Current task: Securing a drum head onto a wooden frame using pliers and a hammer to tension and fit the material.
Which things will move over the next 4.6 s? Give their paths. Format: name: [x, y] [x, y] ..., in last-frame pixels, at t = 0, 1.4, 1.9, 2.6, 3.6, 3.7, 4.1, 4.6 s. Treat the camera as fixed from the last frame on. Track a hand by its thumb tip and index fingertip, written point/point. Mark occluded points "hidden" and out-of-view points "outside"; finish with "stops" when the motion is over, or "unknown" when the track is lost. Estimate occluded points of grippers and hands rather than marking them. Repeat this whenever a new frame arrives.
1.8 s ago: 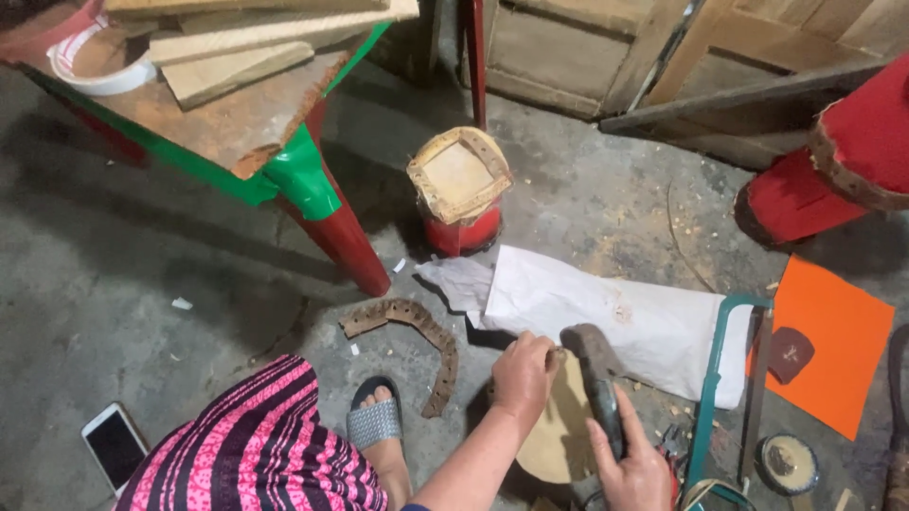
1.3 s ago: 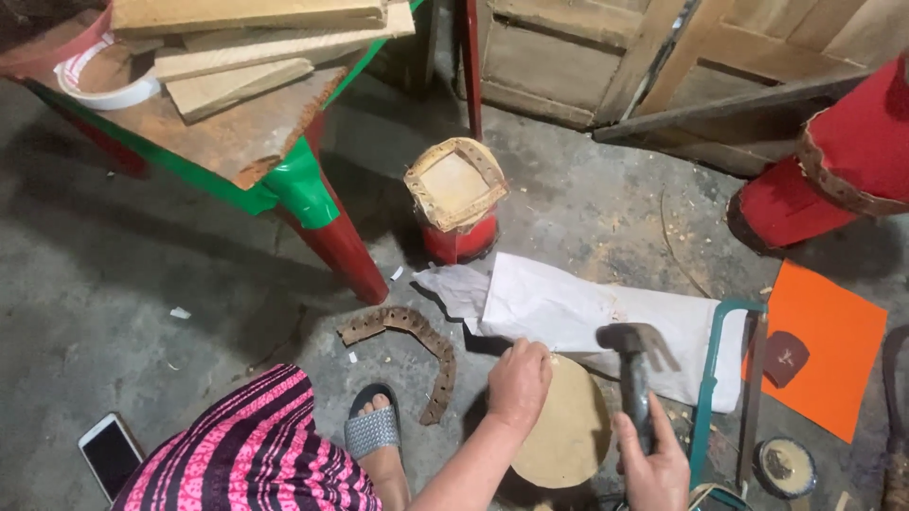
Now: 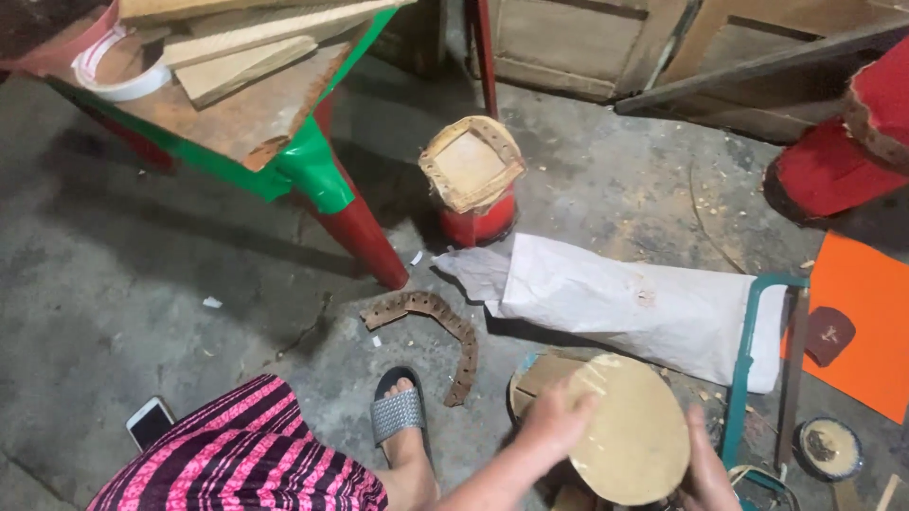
round tan drum skin: [628, 429] [499, 458] [511, 439] [511, 439] [533, 434] [552, 428] [572, 407] [578, 413]
open wooden drum frame: [547, 397] [501, 395] [495, 388] [495, 388] [548, 361] [554, 358] hidden hidden
left hand: [594, 392]/[581, 375] [466, 421]/[454, 417] [327, 361]/[339, 294] [411, 431]/[417, 364] [513, 394]/[506, 385] [519, 392]/[510, 385] [543, 422]/[549, 415] [543, 395]/[522, 367]
right hand: [697, 404]/[646, 410] [540, 433]/[532, 425] [547, 369]/[527, 339] [556, 402]/[561, 389] [562, 456]/[584, 423] [581, 427]/[607, 394] [588, 361]/[592, 335] [613, 425]/[625, 410]

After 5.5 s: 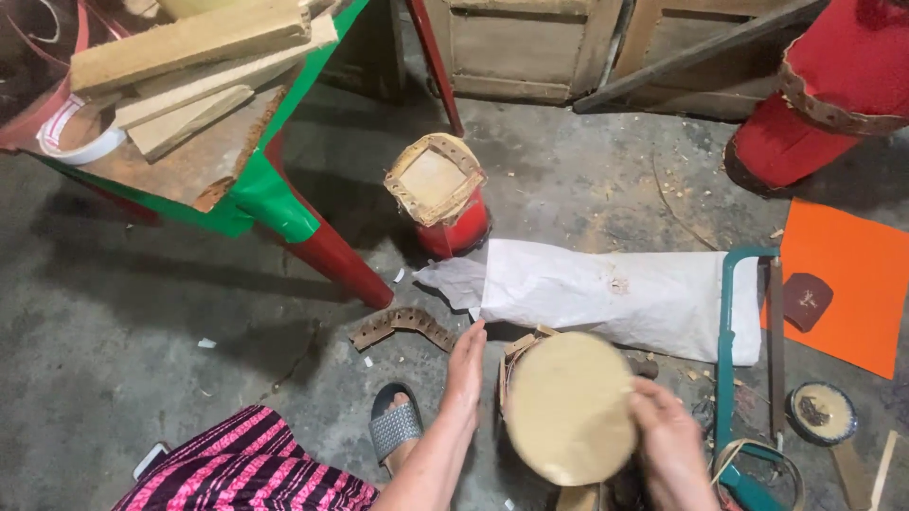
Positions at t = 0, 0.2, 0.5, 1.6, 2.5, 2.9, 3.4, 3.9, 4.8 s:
round tan drum skin: [572, 407] [686, 379] [699, 388] [655, 389] [551, 397] [548, 395] [545, 395] [547, 389] [549, 386]
open wooden drum frame: [521, 375] [548, 389] [550, 393] [550, 395] hidden hidden hidden hidden hidden
left hand: [481, 334]/[484, 321] [511, 331]/[503, 313] [548, 363]/[543, 311] [539, 346]/[540, 326] [531, 346]/[533, 331] [530, 346]/[532, 331] [558, 400]/[544, 348] [563, 399]/[550, 345] [560, 398]/[556, 349]
right hand: [632, 398]/[631, 383] [737, 389]/[739, 370] [755, 402]/[753, 381] [715, 385]/[719, 370] [589, 364]/[591, 349] [589, 371]/[591, 349] [581, 373]/[580, 342] [582, 371]/[593, 341] [744, 391]/[742, 385]

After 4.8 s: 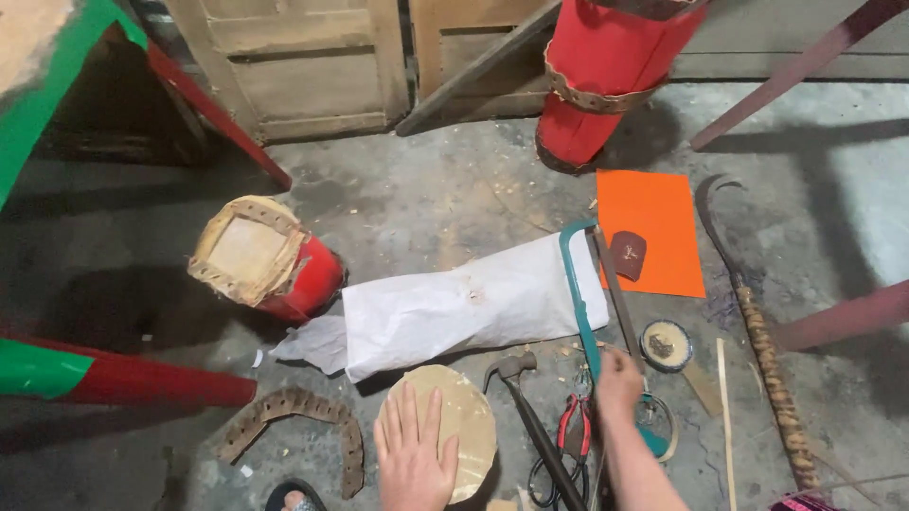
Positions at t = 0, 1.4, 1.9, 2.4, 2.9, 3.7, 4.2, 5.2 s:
left hand: [455, 437]/[435, 392] [459, 437]/[438, 390] [465, 434]/[442, 384] [462, 439]/[443, 393] [474, 438]/[456, 394] [460, 446]/[439, 396] [433, 415]/[427, 396] [429, 390]/[416, 374]
right hand: [612, 355]/[610, 349] [671, 355]/[676, 362] [561, 313]/[566, 301] [436, 368]/[436, 365] [453, 356]/[457, 357] [429, 372]/[428, 371] [423, 371]/[426, 373] [435, 370]/[438, 370]

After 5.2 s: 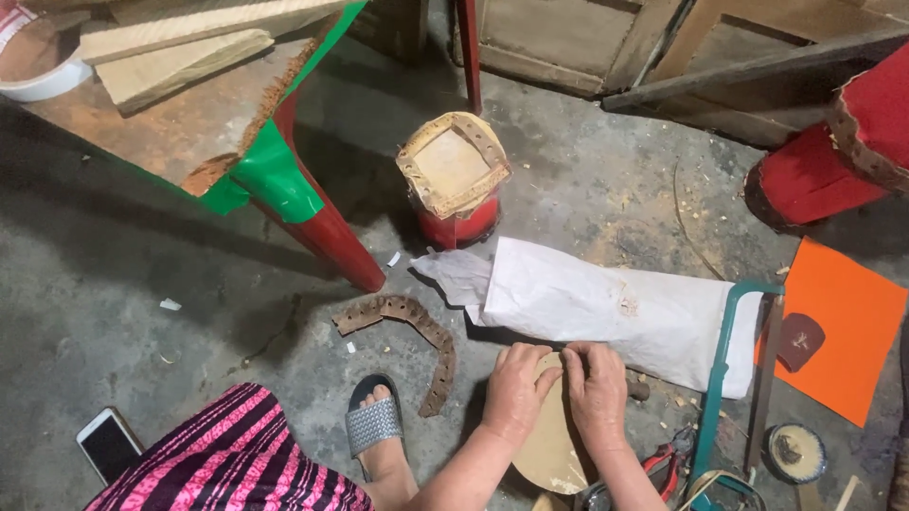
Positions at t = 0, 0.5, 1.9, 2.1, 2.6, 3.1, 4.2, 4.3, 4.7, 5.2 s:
claw hammer with dark handle: [638, 390] [638, 390] [638, 390] [638, 390] [638, 390] [638, 390] [638, 390] [638, 390] [638, 390] [623, 408]
left hand: [559, 369]/[548, 348] [552, 363]/[543, 344] [544, 367]/[548, 356] [540, 366]/[545, 353] [542, 364]/[545, 360] [547, 360]/[545, 354] [549, 358]/[544, 350] stops
right hand: [569, 354]/[569, 355] [559, 355]/[564, 358] [560, 359]/[560, 363] [554, 354]/[558, 363] [548, 353]/[557, 361] [554, 358]/[552, 360] [555, 354]/[555, 351] [554, 354]/[554, 352] [552, 357]/[549, 357] [606, 425]/[622, 415]

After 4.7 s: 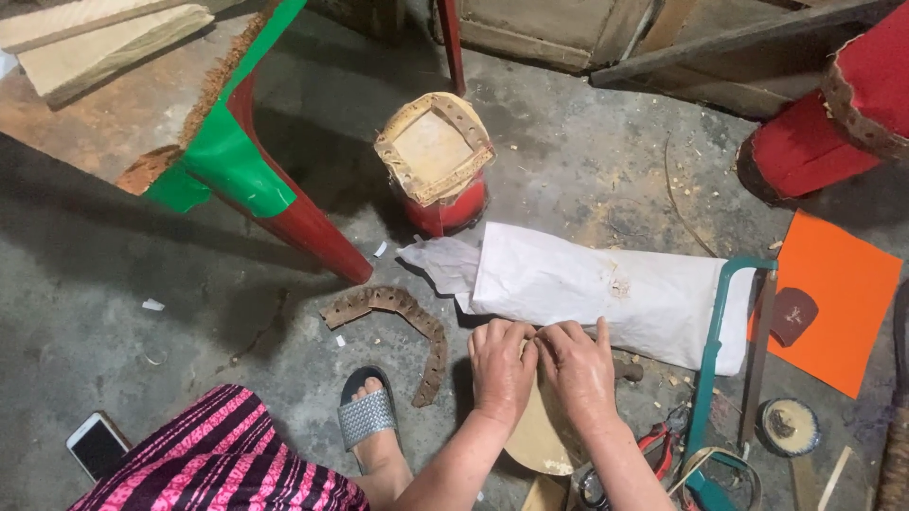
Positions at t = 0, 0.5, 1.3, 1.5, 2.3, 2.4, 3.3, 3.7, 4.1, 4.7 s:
claw hammer with dark handle: [629, 372] [617, 389] [637, 395] [662, 373] [581, 375] stops
right hand: [542, 343]/[539, 343] [600, 407]/[616, 396] [632, 414]/[644, 413] [651, 394]/[666, 397] [574, 401]/[596, 373] [578, 403]/[598, 376] [571, 402]/[593, 366] [575, 399]/[597, 368] [571, 401]/[596, 367] [575, 404]/[598, 375]

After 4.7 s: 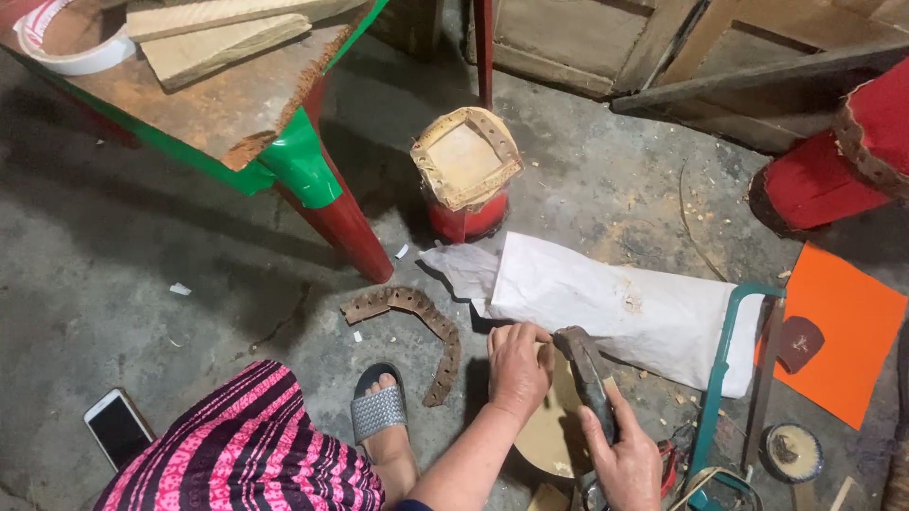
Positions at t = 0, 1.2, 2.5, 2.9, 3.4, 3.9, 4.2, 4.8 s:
left hand: [548, 348]/[545, 343] [545, 345]/[541, 335] [551, 340]/[542, 341] [545, 345]/[542, 343] [552, 349]/[554, 343] [566, 351]/[551, 334] [562, 346]/[553, 335] [555, 345]/[549, 342]

